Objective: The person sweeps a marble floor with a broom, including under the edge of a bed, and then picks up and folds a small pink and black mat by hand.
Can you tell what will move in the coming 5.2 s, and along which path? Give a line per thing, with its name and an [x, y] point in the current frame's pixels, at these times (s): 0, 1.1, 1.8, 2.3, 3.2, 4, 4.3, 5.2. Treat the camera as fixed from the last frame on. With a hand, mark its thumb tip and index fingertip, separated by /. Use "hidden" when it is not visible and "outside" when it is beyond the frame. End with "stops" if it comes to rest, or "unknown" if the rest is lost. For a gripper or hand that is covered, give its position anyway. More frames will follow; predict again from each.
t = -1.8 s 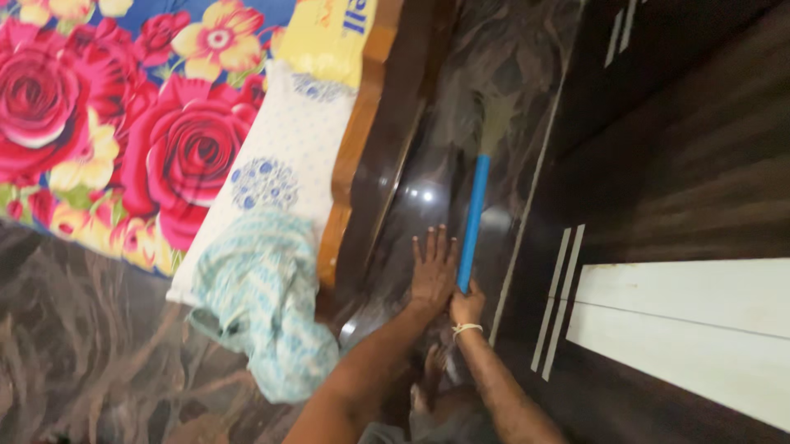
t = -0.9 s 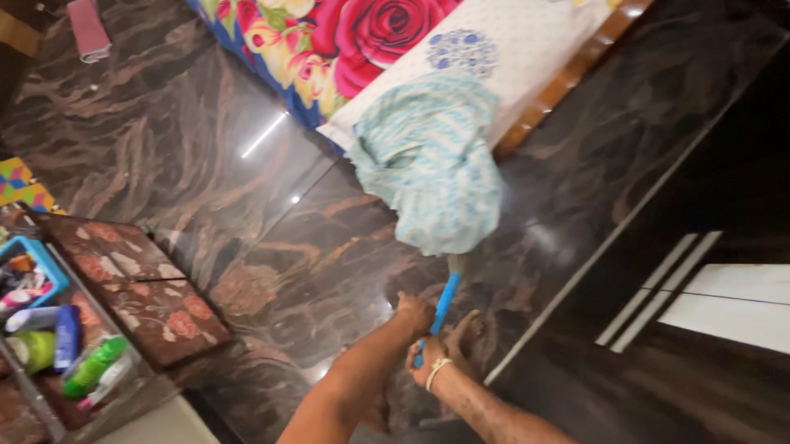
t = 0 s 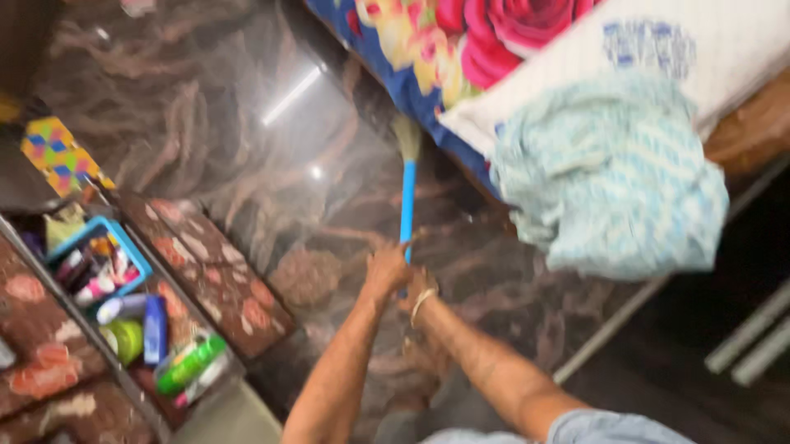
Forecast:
grass broom with blue handle: [409, 185] [318, 161] [293, 203] [259, 202] [323, 144] [311, 99] [365, 116] [409, 113]
left hand: [420, 271]/[413, 240] [377, 216]/[364, 198] [330, 216]/[317, 202] [316, 243]/[310, 230] [341, 178]/[324, 164] [334, 138]/[327, 123] [310, 143]/[306, 132] [369, 130]/[368, 122]
right hand: [398, 252]/[392, 253] [351, 246]/[342, 259] [375, 275]/[383, 282] [317, 226]/[313, 215] [371, 214]/[372, 211] [320, 167]/[318, 170] [319, 145]/[320, 144] [382, 160]/[383, 160]

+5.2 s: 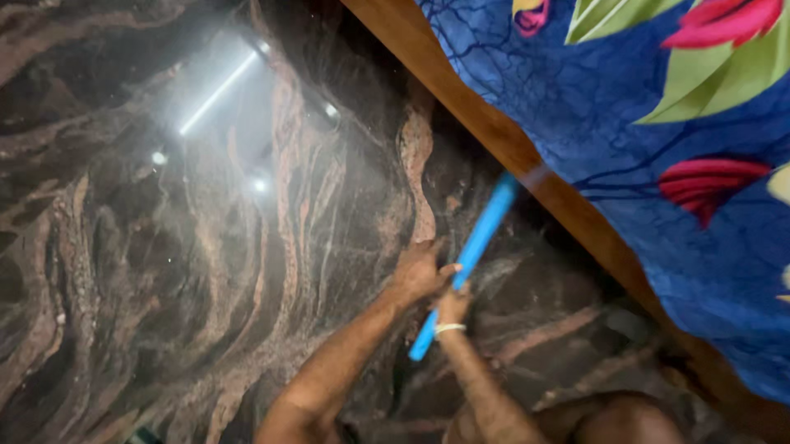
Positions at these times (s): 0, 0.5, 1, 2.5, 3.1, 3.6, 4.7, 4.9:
grass broom with blue handle: [501, 197] [461, 215] [548, 220] [80, 334] [123, 288] [514, 207] [461, 246] [420, 288]
left hand: [460, 265]/[450, 240] [459, 245]/[434, 213] [424, 251]/[405, 216] [385, 271]/[357, 232] [393, 274]/[368, 235] [411, 285]/[394, 244] [417, 306]/[407, 284] [381, 321]/[374, 300]
right hand: [451, 281]/[450, 279] [398, 306]/[408, 301] [506, 249]/[515, 250] [259, 367]/[222, 342] [291, 355]/[272, 327] [459, 288]/[481, 276] [361, 326]/[365, 318] [306, 371]/[303, 361]

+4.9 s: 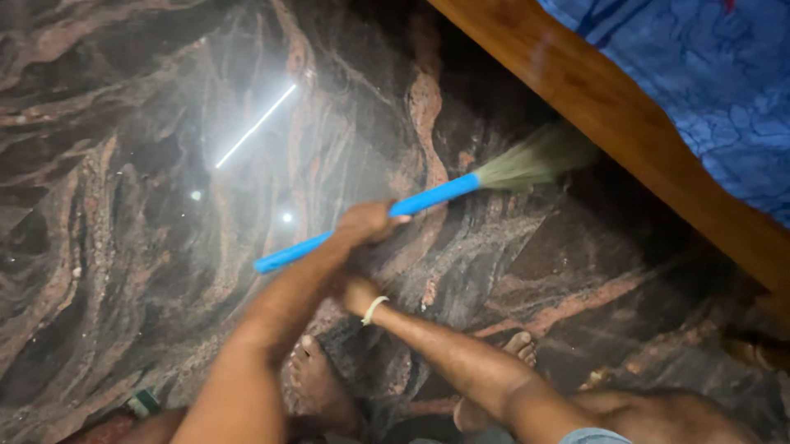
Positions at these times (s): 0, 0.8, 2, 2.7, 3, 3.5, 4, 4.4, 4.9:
grass broom with blue handle: [447, 191] [316, 73] [430, 38] [416, 65] [412, 21] [466, 61] [229, 105] [391, 118] [147, 151]
left hand: [408, 222]/[400, 210] [346, 150]/[346, 171] [385, 153]/[377, 136] [415, 175]/[397, 166] [429, 182]/[407, 152] [427, 183]/[392, 161] [379, 157]/[339, 121] [375, 173]/[348, 135] [177, 153]/[142, 154]
right hand: [331, 287]/[327, 280] [348, 244]/[351, 223] [411, 191]/[419, 189] [388, 186]/[395, 183] [414, 172]/[410, 155] [426, 175]/[436, 165] [341, 235]/[344, 233] [353, 258]/[374, 234] [249, 310]/[252, 274]

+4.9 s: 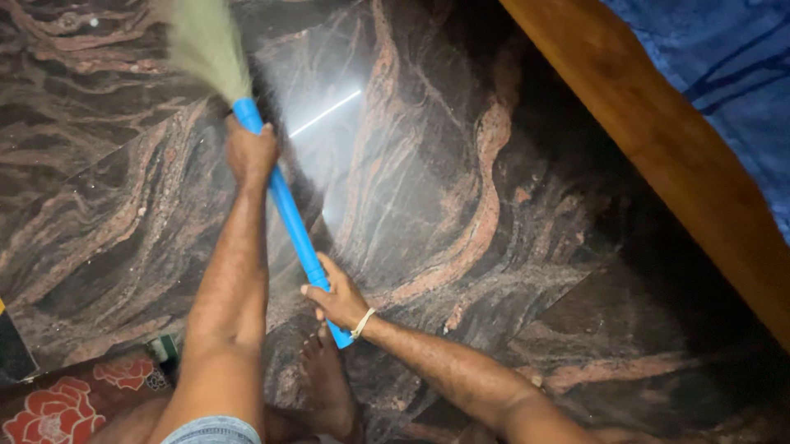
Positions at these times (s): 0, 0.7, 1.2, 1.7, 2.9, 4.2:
grass broom with blue handle: [251, 121] [378, 239] [216, 126] [451, 215] [380, 78] [402, 101]
left hand: [271, 128]/[240, 122] [384, 254]/[391, 226] [226, 144]/[216, 105] [460, 230]/[486, 212] [381, 89]/[369, 80] [430, 169]/[408, 133]
right hand: [303, 291]/[310, 257] [376, 305]/[371, 281] [372, 288]/[364, 260] [376, 315]/[359, 299] [418, 212]/[412, 219] [396, 220]/[399, 225]

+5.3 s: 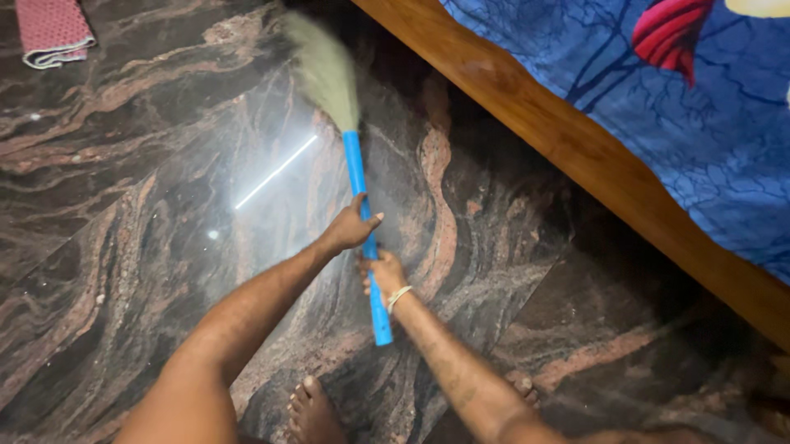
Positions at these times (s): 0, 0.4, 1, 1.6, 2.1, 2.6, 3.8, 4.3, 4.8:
grass broom with blue handle: [353, 153] [488, 129] [362, 70] [290, 82] [252, 227] [351, 130] [323, 276] [161, 251] [219, 206]
left hand: [380, 217]/[361, 194] [385, 209]/[362, 175] [332, 206]/[306, 185] [357, 178]/[334, 145] [363, 210]/[348, 173] [369, 239]/[382, 205] [380, 327]/[375, 311] [203, 301]/[210, 299] [289, 245]/[284, 244]
right hand: [360, 262]/[358, 259] [444, 199]/[462, 187] [394, 171]/[396, 159] [381, 218]/[384, 193] [327, 343]/[329, 325] [401, 267]/[405, 257] [385, 332]/[395, 327] [322, 348]/[312, 309] [328, 282]/[336, 271]

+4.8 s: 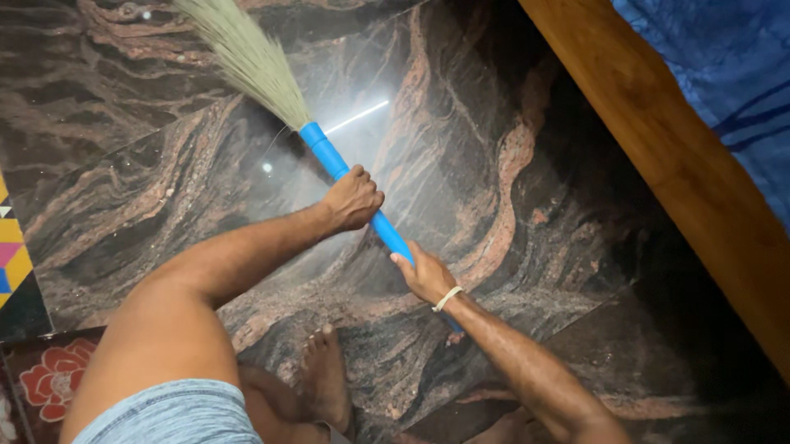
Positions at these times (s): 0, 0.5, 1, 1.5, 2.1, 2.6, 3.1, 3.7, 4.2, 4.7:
grass broom with blue handle: [322, 146] [361, 120] [653, 218] [379, 184] [641, 204] [634, 149] [334, 106] [466, 100] [421, 90] [407, 164]
left hand: [369, 207]/[365, 204] [390, 194]/[391, 189] [489, 201]/[515, 179] [411, 126]/[394, 98] [501, 155]/[518, 108] [432, 164]/[438, 122] [364, 111]/[334, 100] [411, 129]/[389, 102] [380, 101]/[358, 80] [404, 143]/[375, 119]
right hand: [396, 256]/[403, 248] [405, 245]/[408, 252] [568, 241]/[582, 244] [389, 302]/[402, 268] [556, 234]/[559, 234] [583, 193]/[592, 192] [404, 223]/[400, 201] [463, 227]/[476, 196] [412, 231]/[421, 221] [386, 295]/[404, 274]

